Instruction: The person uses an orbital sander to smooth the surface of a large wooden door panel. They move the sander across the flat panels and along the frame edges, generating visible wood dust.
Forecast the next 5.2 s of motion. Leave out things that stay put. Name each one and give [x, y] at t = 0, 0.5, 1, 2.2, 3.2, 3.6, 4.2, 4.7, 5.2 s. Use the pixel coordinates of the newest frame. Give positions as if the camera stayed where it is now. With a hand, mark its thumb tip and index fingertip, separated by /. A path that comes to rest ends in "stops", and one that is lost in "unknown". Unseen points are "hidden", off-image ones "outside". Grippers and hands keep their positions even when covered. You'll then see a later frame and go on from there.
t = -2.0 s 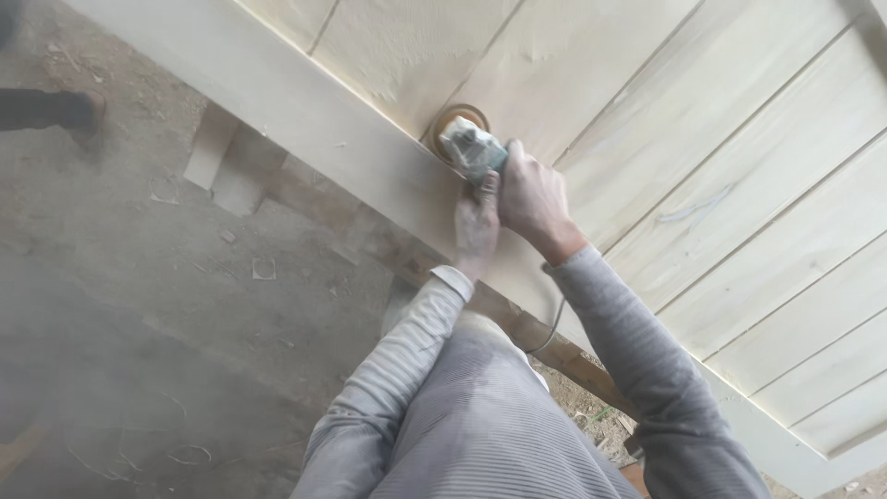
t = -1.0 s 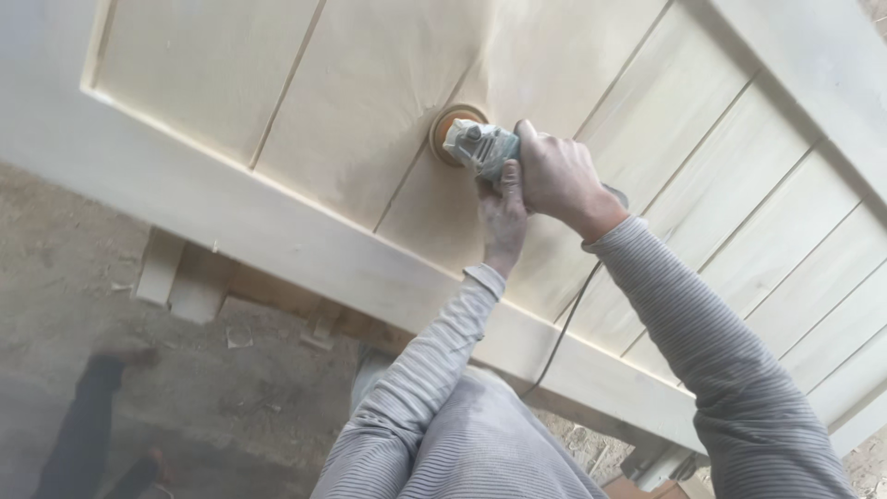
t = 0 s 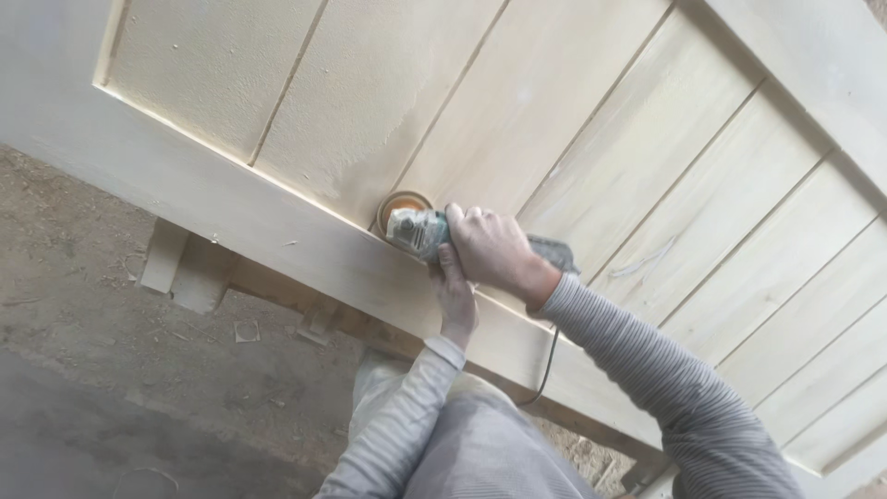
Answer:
corded teal sander with orange disc: [425, 231] [485, 116] [436, 195] [592, 78] [547, 148] [661, 28] [490, 218] outside [561, 165]
left hand: [444, 246]/[438, 226] [514, 134]/[495, 119] [462, 213]/[451, 195] [614, 99]/[590, 92] [577, 165]/[568, 151] [682, 42]/[648, 46] [508, 231]/[500, 209] [652, 17]/[632, 18] [577, 192]/[556, 180]
right hand: [455, 237]/[463, 216] [518, 142]/[530, 113] [462, 200]/[474, 181] [590, 117]/[618, 96] [566, 173]/[585, 157] [656, 61]/[689, 45] [517, 229]/[530, 210] [641, 56]/[663, 29] [554, 198]/[582, 186]

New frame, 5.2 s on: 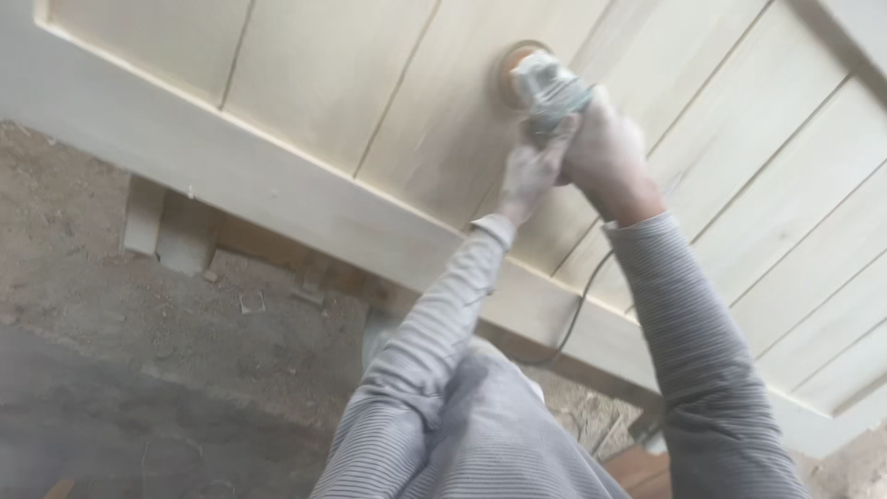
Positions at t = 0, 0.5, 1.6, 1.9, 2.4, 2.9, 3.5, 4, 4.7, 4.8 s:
corded teal sander with orange disc: [552, 91] [507, 203] [493, 98] [427, 179] [571, 36] [494, 201] outside outside [409, 171] [401, 160]
left hand: [569, 120]/[549, 114] [531, 223]/[512, 199] [510, 129]/[499, 124] [456, 195]/[450, 173] [588, 71]/[570, 73] [522, 218]/[506, 198] outside outside [430, 177]/[424, 172] [424, 169]/[417, 163]
right hand: [543, 128]/[574, 113] [529, 220]/[546, 207] [488, 141]/[521, 121] [458, 188]/[473, 172] [551, 80]/[582, 54] [529, 211]/[540, 192] outside outside [409, 179]/[432, 172] [396, 177]/[424, 161]

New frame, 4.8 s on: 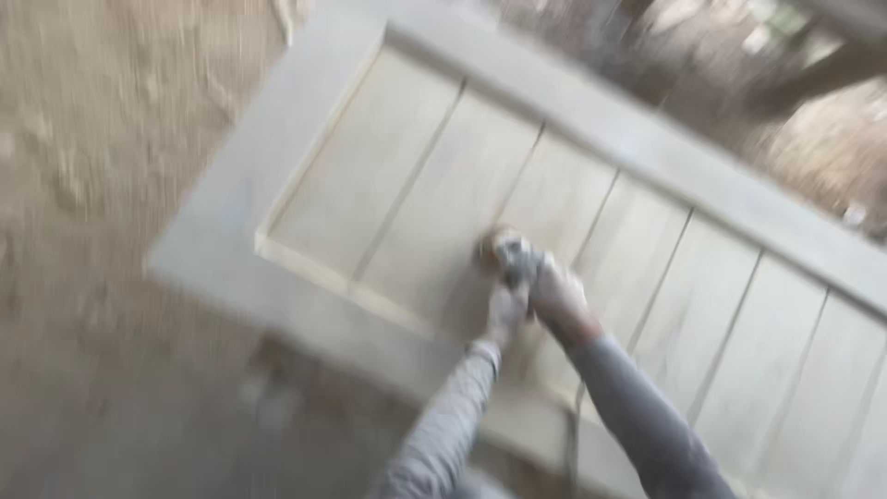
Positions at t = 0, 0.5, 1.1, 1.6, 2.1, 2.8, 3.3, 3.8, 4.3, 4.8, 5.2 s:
corded teal sander with orange disc: [516, 258] [474, 230] [470, 232] [455, 204] [557, 67] [635, 5] [555, 176] [630, 91] [579, 164] [514, 242] [545, 173]
left hand: [534, 268]/[517, 262] [486, 245]/[480, 238] [485, 254]/[475, 243] [472, 223]/[464, 211] [578, 76]/[557, 85] [665, 9]/[640, 35] [572, 200]/[559, 192] [652, 111]/[628, 114] [589, 198]/[592, 176] [533, 257]/[512, 239] [561, 193]/[543, 194]
right hand: [520, 270]/[540, 262] [466, 257]/[495, 244] [473, 259]/[497, 245] [469, 231]/[487, 214] [558, 97]/[587, 76] [631, 31]/[643, 20] [564, 200]/[586, 192] [631, 127]/[652, 109] [573, 181]/[597, 171] [526, 260]/[544, 242] [529, 198]/[562, 187]

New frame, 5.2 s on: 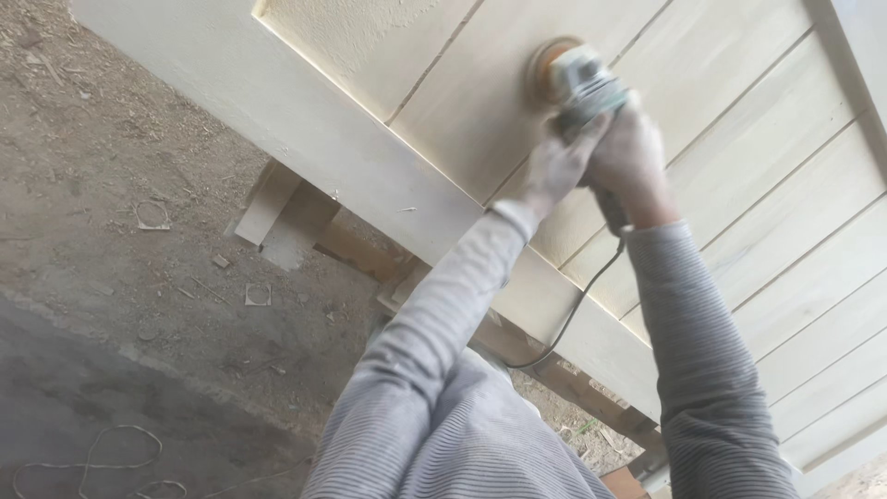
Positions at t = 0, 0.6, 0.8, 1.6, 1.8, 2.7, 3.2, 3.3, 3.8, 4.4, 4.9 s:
corded teal sander with orange disc: [586, 90] [589, 68] outside [519, 76] [501, 119] outside [514, 55] outside outside [490, 162] [672, 18]
left hand: [605, 118]/[575, 114] [613, 93]/[585, 78] [705, 8]/[661, 10] [548, 117]/[539, 98] [527, 138]/[509, 126] [706, 18]/outside [540, 84]/[525, 75] [595, 18]/[577, 12] outside [520, 182]/[505, 164] [684, 48]/[666, 45]
right hand: [565, 125]/[606, 110] [599, 104]/[625, 73] [664, 30]/[700, 2] [534, 113]/[560, 90] [530, 136]/[547, 114] outside [541, 85]/[563, 59] [586, 36]/outside outside [526, 174]/[543, 154] [634, 45]/[644, 38]

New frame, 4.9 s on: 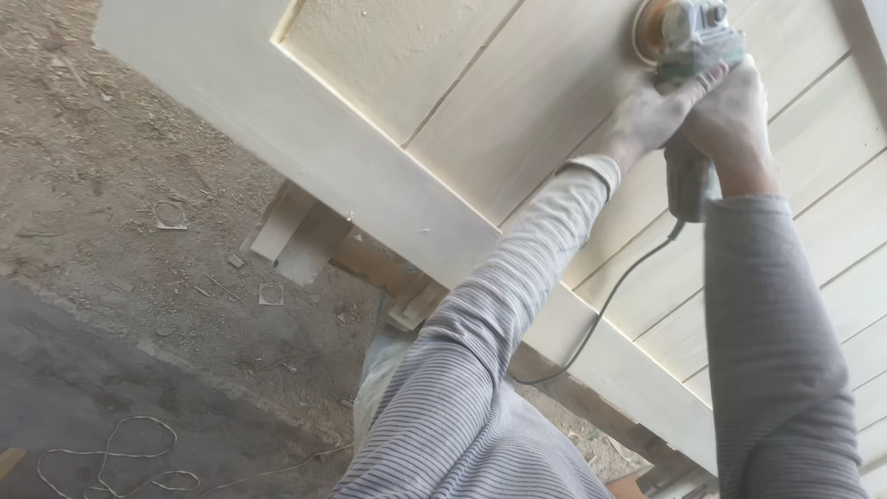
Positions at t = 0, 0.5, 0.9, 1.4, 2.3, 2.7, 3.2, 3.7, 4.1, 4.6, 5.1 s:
corded teal sander with orange disc: [697, 51] [448, 133] outside outside [494, 11] outside outside [359, 95] outside outside [378, 7]
left hand: [709, 81]/[689, 74] [471, 156]/[462, 135] outside outside [526, 35]/[511, 21] outside outside [398, 82]/[407, 71] outside outside [411, 19]/[410, 20]
right hand: [658, 80]/[668, 72] [475, 157]/[498, 146] outside outside [507, 48]/[543, 26] outside outside [397, 100]/[415, 62] outside outside [427, 14]/outside

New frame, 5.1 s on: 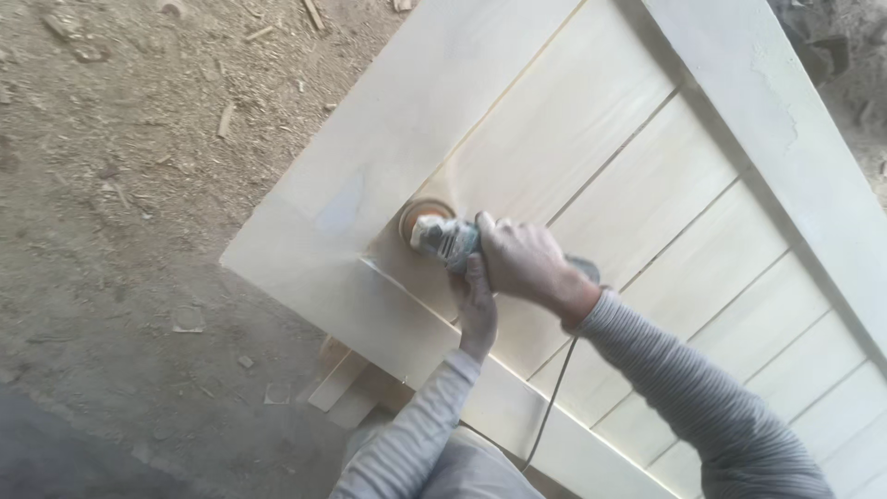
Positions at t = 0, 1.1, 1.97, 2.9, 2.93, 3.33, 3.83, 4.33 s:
corded teal sander with orange disc: [448, 240] [508, 201] [468, 311] [485, 264] [475, 274] [558, 211] [455, 264] [570, 112]
left hand: [476, 255]/[464, 235] [543, 210]/[517, 190] [488, 335]/[469, 301] [514, 288]/[510, 264] [504, 302]/[496, 278] [591, 238]/[571, 215] [482, 285]/[476, 262] [617, 141]/[603, 110]
right hand: [487, 251]/[495, 229] [512, 232]/[523, 201] [480, 336]/[497, 316] [508, 288]/[523, 269] [505, 299]/[518, 280] [585, 242]/[596, 214] [479, 280]/[495, 261] [589, 138]/[608, 109]

